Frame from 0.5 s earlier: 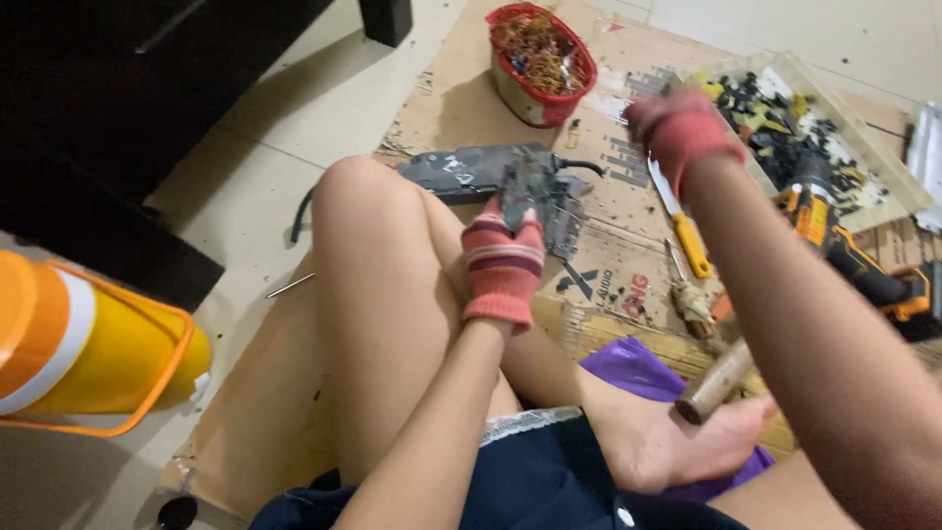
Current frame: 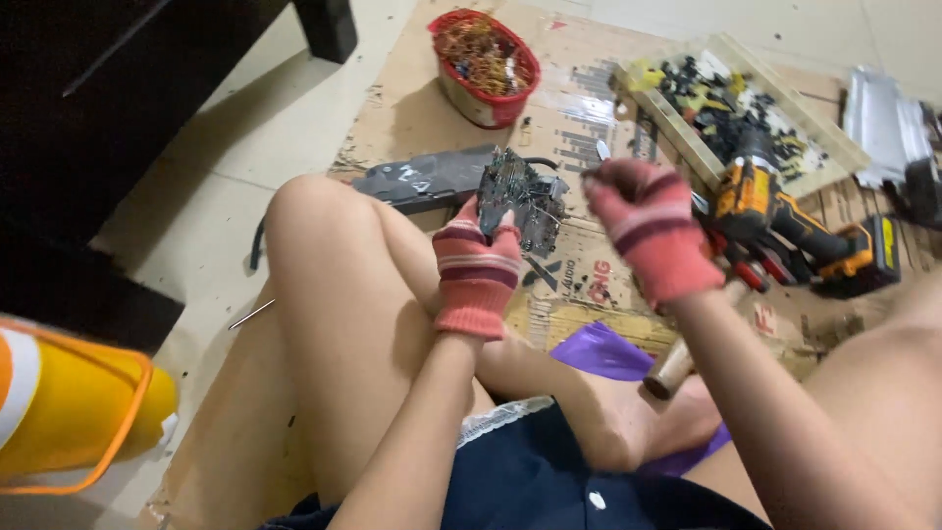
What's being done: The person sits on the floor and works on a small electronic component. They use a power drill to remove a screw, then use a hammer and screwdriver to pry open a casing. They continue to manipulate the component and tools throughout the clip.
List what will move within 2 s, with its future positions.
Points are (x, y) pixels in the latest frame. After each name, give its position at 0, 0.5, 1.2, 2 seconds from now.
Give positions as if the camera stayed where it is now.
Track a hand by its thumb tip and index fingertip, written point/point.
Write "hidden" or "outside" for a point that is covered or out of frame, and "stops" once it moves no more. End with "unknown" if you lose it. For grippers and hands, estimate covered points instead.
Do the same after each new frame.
dark broken circuit board: (520, 200) (605, 219) (523, 205) (523, 181)
left hand: (522, 214)/(496, 197) (602, 238)/(577, 210) (516, 207)/(499, 207) (510, 194)/(507, 182)
right hand: (582, 180)/(583, 168) (627, 227)/(639, 220) (593, 120)/(594, 120) (628, 52)/(608, 65)

